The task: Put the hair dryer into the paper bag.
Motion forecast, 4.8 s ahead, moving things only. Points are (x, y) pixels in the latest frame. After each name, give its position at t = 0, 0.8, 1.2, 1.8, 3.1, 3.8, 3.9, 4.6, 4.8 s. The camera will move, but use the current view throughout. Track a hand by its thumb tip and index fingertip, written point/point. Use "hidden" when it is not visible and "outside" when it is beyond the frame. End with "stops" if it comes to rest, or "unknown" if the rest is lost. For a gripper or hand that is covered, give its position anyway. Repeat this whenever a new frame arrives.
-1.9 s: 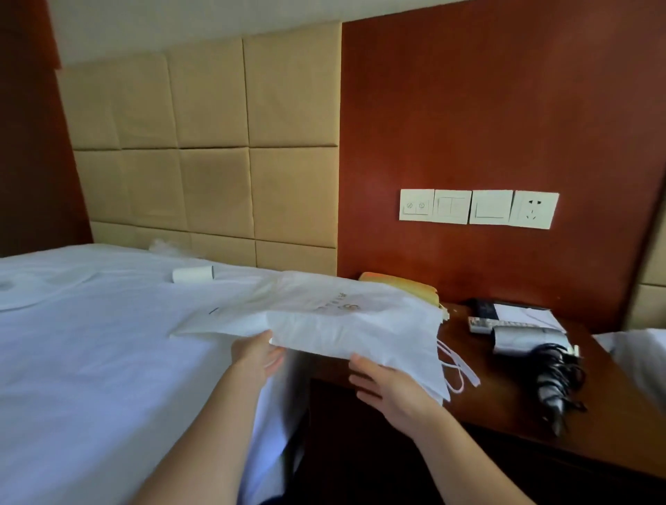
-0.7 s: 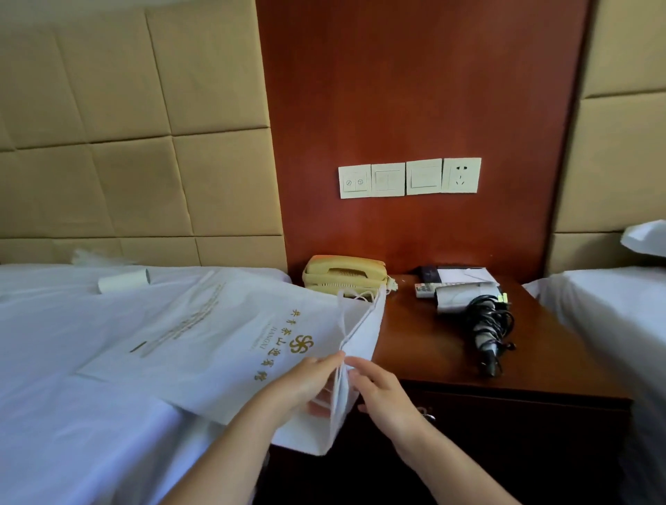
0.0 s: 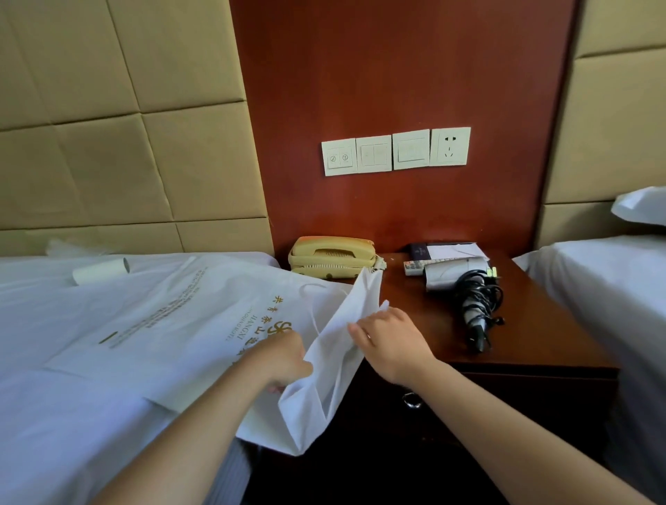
white paper bag with gold logo: (229, 338) (234, 330) (277, 309) (222, 278) (334, 320) (333, 326) (327, 326) (323, 316) (319, 311)
silver hair dryer with black cord: (468, 294) (468, 294) (468, 294) (468, 294) (473, 289) (471, 289) (474, 288) (486, 243) (460, 255)
left hand: (296, 367)/(290, 361) (312, 324)/(307, 317) (257, 242)/(256, 256) (195, 179)/(182, 168) (357, 215)/(331, 231) (357, 233)/(330, 247) (349, 230)/(322, 245) (316, 205)/(298, 218) (311, 185)/(298, 200)
right hand: (355, 323)/(364, 344) (343, 354)/(348, 332) (321, 330)/(335, 329) (255, 218)/(243, 177) (459, 290)/(495, 266) (453, 289)/(494, 285) (456, 288)/(498, 288) (479, 233)/(467, 248) (453, 247)/(442, 260)

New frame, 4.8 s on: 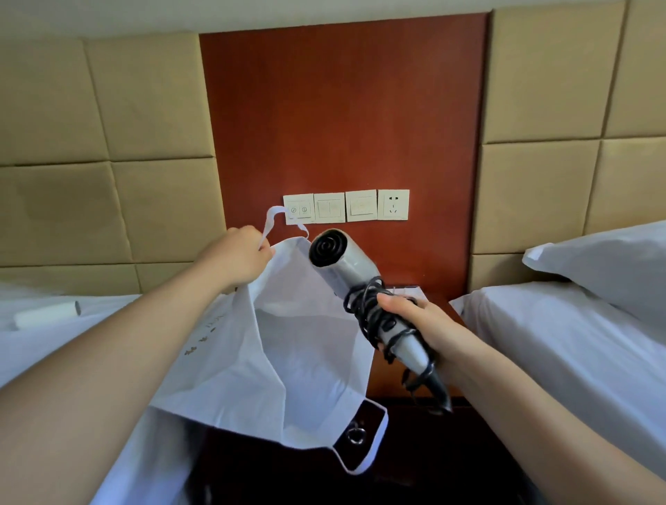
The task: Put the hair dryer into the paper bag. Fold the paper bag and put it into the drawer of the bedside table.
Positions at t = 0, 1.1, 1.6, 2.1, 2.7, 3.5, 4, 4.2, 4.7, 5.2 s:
white paper bag with gold logo: (265, 354) (145, 368) (86, 343) (107, 363) (186, 438) (212, 443) (220, 439) (220, 438) (224, 433) (250, 447)
silver hair dryer with black cord: (373, 307) (232, 332) (219, 326) (198, 334) (186, 360) hidden hidden hidden hidden hidden
left hand: (264, 244)/(251, 259) (182, 228)/(129, 244) (163, 231)/(107, 255) (144, 234)/(102, 258) (204, 302)/(168, 325) outside (161, 495)/outside outside (58, 499)/outside (129, 430)/(117, 451)
right hand: (373, 299)/(367, 309) (223, 322)/(265, 326) (211, 326)/(247, 332) (200, 345)/(224, 336) (232, 392)/(229, 388) (275, 388)/(294, 350) (318, 391)/(328, 404) (317, 394)/(321, 403) (338, 379)/(342, 387) (347, 395)/(356, 379)

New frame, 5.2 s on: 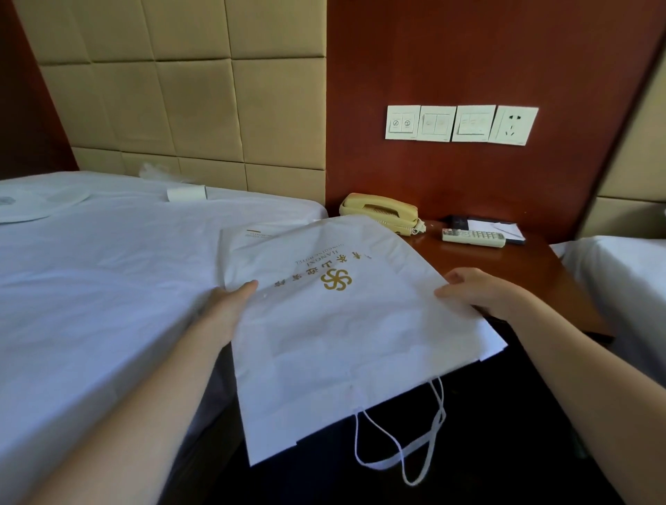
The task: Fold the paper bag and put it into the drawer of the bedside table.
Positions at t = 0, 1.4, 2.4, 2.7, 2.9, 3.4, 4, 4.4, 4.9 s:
white paper bag with gold logo: (343, 312) (395, 310) (395, 245) (391, 242) (390, 245) (395, 250) (395, 248) (396, 248) (409, 268)
left hand: (261, 276)/(248, 292) (326, 279)/(296, 265) (300, 210)/(315, 198) (290, 204)/(318, 211) (293, 194)/(319, 209) (352, 233)/(351, 233) (321, 253)/(318, 262) (311, 261)/(317, 269) (318, 282)/(324, 289)
right hand: (431, 294)/(440, 286) (463, 325)/(465, 302) (513, 209)/(489, 216) (490, 199)/(462, 209) (483, 191)/(465, 208) (442, 209)/(451, 196) (479, 243)/(477, 249) (492, 235)/(489, 251) (512, 262)/(514, 281)

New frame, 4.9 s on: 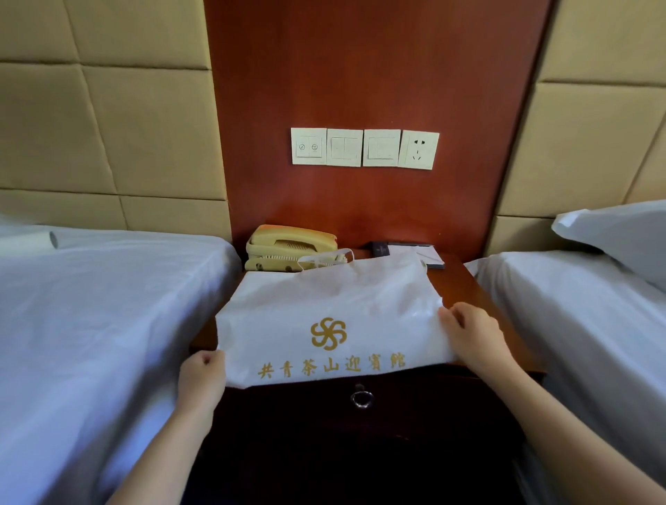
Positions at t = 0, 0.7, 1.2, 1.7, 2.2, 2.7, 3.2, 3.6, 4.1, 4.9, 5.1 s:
white paper bag with gold logo: (331, 323) (341, 306) (347, 294) (345, 296) (345, 296) (345, 296) (345, 296) (345, 296) (344, 300) (336, 338) (338, 377)
dark wooden drawer with ring pull: (362, 399) (362, 399) (362, 399) (362, 399) (361, 427) outside stops
left hand: (216, 357)/(225, 364) (336, 308)/(330, 286) (341, 296)/(336, 273) (331, 386)/(334, 344) (322, 398)/(325, 372) (326, 473)/outside (356, 451)/(335, 478) (333, 288)/(320, 274) (302, 284)/(246, 273) (267, 310)/(253, 320) (256, 332)/(247, 343)
right hand: (441, 304)/(446, 327) (427, 299)/(417, 280) (440, 305)/(441, 289) (372, 389)/(375, 397) (366, 416)/(358, 439) (395, 497)/outside (383, 440)/(400, 470) (403, 281)/(411, 292) (380, 268)/(432, 265) (368, 307)/(403, 305) (381, 338)/(407, 327)

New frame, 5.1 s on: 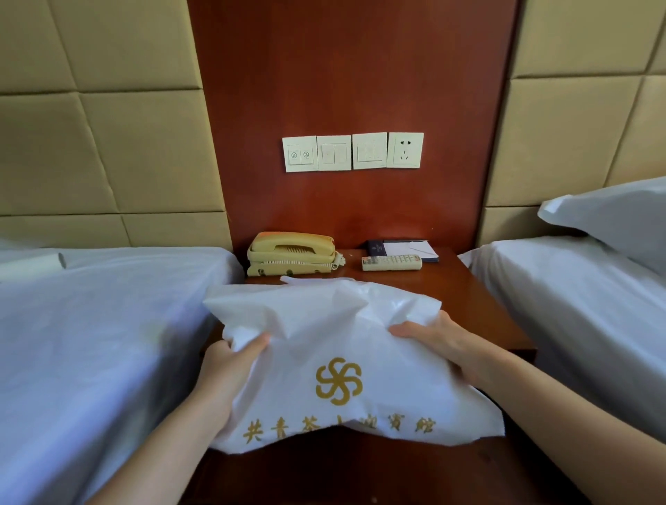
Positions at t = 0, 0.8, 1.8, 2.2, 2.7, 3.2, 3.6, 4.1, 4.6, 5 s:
white paper bag with gold logo: (343, 367) (378, 417) (368, 435) (365, 442) (363, 416) (367, 422) (371, 415) (369, 394) (368, 376) (368, 376)
dark wooden drawer with ring pull: (359, 484) (359, 484) (359, 484) (359, 484) (359, 484) (359, 484) outside (373, 473) (374, 445) (371, 417)
left hand: (264, 331)/(256, 342) (302, 381)/(279, 382) (377, 397)/(367, 347) (377, 407)/(361, 373) (380, 377)/(363, 357) (351, 378)/(345, 349) (394, 455)/(381, 378) (359, 409)/(346, 355) (381, 416)/(372, 380) (380, 395)/(362, 361)
right hand: (380, 327)/(404, 317) (424, 387)/(462, 369) (397, 399)/(381, 360) (384, 394)/(377, 372) (382, 364)/(384, 355) (400, 368)/(395, 358) (415, 477)/(393, 386) (431, 398)/(405, 358) (396, 429)/(399, 372) (391, 390)/(413, 374)

